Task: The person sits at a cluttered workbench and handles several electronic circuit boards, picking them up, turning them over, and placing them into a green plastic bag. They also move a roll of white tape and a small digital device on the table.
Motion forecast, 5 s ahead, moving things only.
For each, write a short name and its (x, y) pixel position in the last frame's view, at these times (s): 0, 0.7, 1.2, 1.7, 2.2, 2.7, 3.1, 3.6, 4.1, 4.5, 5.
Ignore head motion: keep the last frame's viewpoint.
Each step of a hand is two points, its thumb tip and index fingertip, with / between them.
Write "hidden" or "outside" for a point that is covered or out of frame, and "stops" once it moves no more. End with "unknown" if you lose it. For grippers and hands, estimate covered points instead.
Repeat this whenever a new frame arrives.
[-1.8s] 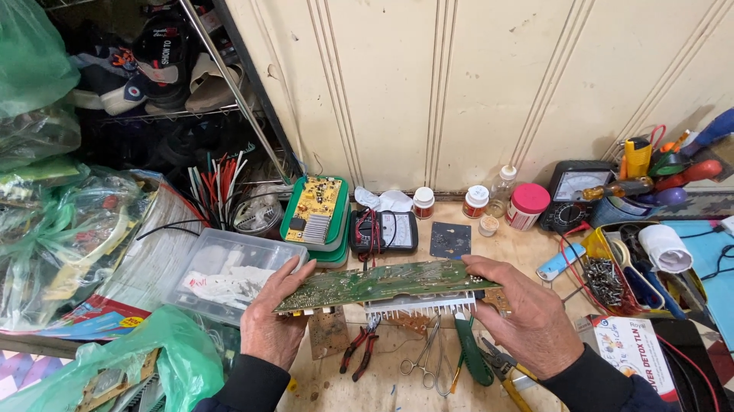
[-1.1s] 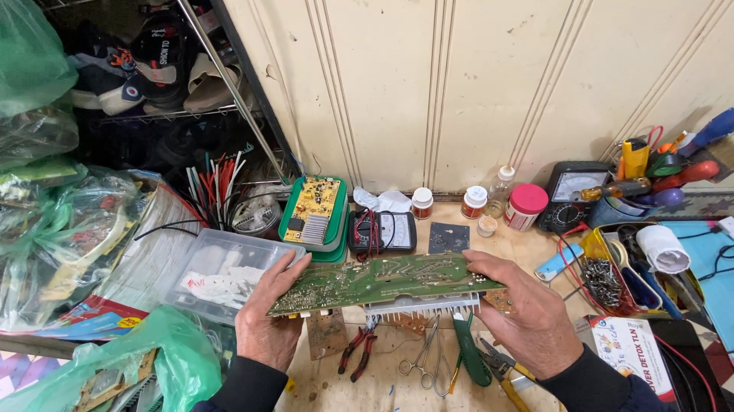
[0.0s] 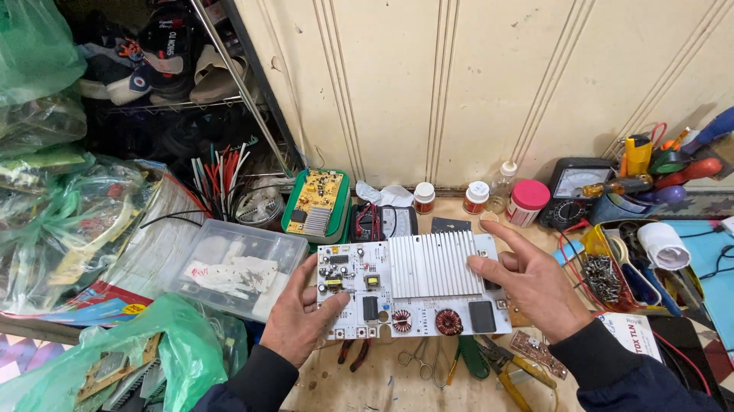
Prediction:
large white circuit board with heatsink: (413, 286) (413, 286) (407, 282) (410, 279) (410, 280) (414, 279) (416, 281) (417, 280) (421, 278) stops
left hand: (341, 300)/(315, 257) (344, 298)/(323, 258) (340, 297)/(319, 256) (339, 292)/(324, 253) (339, 294)/(325, 254) (335, 293)/(333, 252) (326, 287)/(335, 255) (327, 291)/(333, 253) (350, 314)/(327, 254) (346, 306)/(343, 267) (345, 307)/(347, 269)
right hand: (476, 265)/(481, 224) (501, 249)/(480, 233) (488, 269)/(480, 227) (489, 266)/(483, 227) (489, 266)/(484, 229) (493, 264)/(487, 230) (493, 264)/(486, 233) (493, 264)/(488, 236) (495, 259)/(493, 227) (497, 255)/(495, 219) (497, 255)/(496, 219)

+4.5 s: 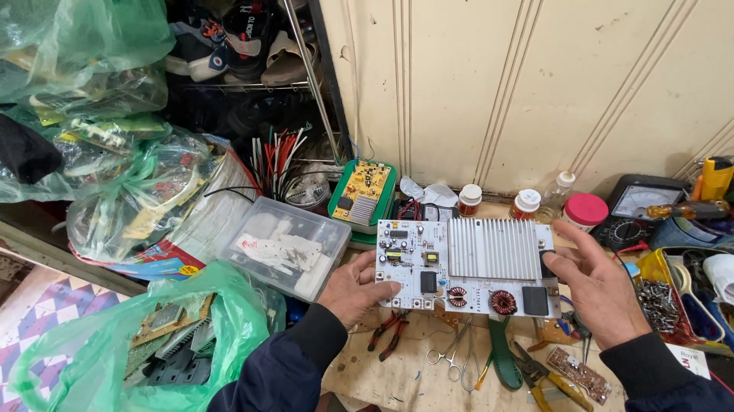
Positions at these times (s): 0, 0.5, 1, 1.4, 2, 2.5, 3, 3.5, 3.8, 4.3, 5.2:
large white circuit board with heatsink: (466, 268) (468, 270) (469, 276) (468, 273) (468, 275) (471, 278) (470, 275) (467, 277) (438, 348) (409, 394) (426, 385)
left hand: (390, 292)/(388, 255) (387, 293)/(392, 258) (382, 300)/(394, 258) (381, 300)/(390, 256) (380, 300)/(390, 258) (384, 298)/(391, 258) (383, 290)/(388, 254) (379, 290)/(386, 256) (378, 353)/(367, 327) (370, 386)/(361, 361) (391, 358)/(386, 333)
right hand: (552, 262)/(553, 226) (552, 262)/(553, 226) (550, 266)/(546, 237) (550, 267)/(548, 235) (550, 267)/(547, 236) (551, 267)/(545, 241) (549, 268)/(542, 242) (547, 270)/(541, 241) (509, 346)/(507, 323) outside outside

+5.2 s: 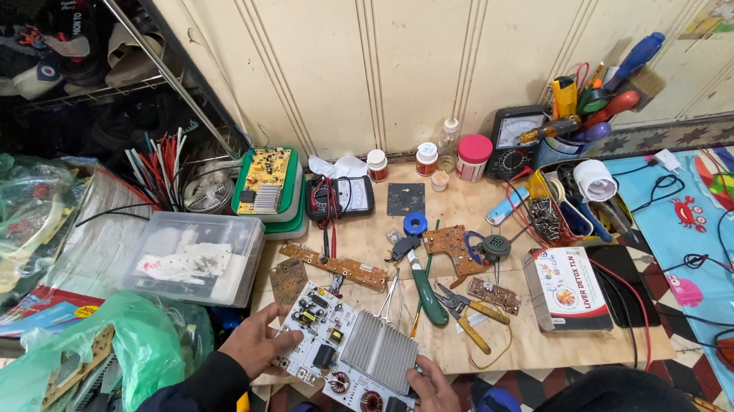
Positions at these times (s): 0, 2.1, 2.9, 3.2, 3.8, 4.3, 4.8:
large white circuit board with heatsink: (347, 349) (380, 320) (356, 305) (357, 305) (358, 304) (361, 306) (361, 310)
left hand: (298, 337)/(295, 315) (408, 373)/(370, 308) (291, 332)/(305, 312) (297, 335)/(309, 313) (299, 336)/(310, 318) (303, 338)/(313, 319) (304, 339)/(316, 322)

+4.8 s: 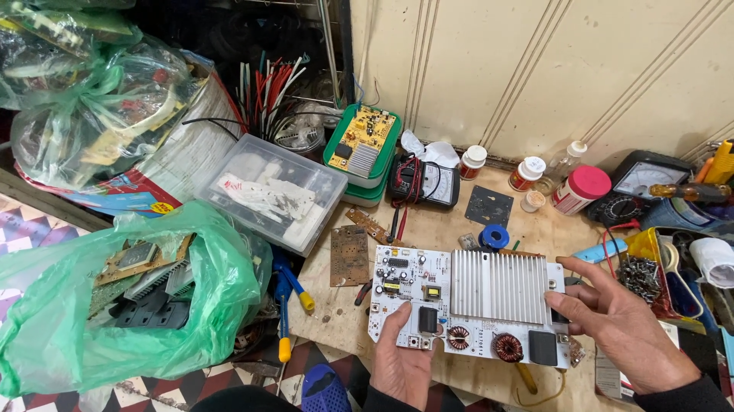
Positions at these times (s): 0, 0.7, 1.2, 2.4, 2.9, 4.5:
white and red Liver Detox box: (654, 358) (654, 358) (654, 358) (654, 358) (654, 358) (710, 368)
right hand: (556, 298)/(557, 264) (565, 300)/(566, 256) (561, 302)/(565, 261) (557, 305)/(560, 278) (560, 307)/(562, 280) (639, 387)/(716, 372)

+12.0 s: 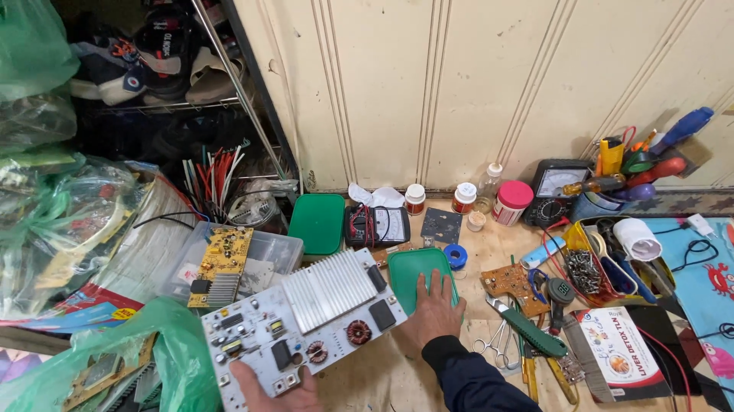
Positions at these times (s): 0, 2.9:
large white circuit board with heatsink: (304, 326) (411, 277)
plastic box with green lid: (420, 278) (408, 243)
left hand: (238, 361)/(247, 335) (392, 295)/(393, 280)

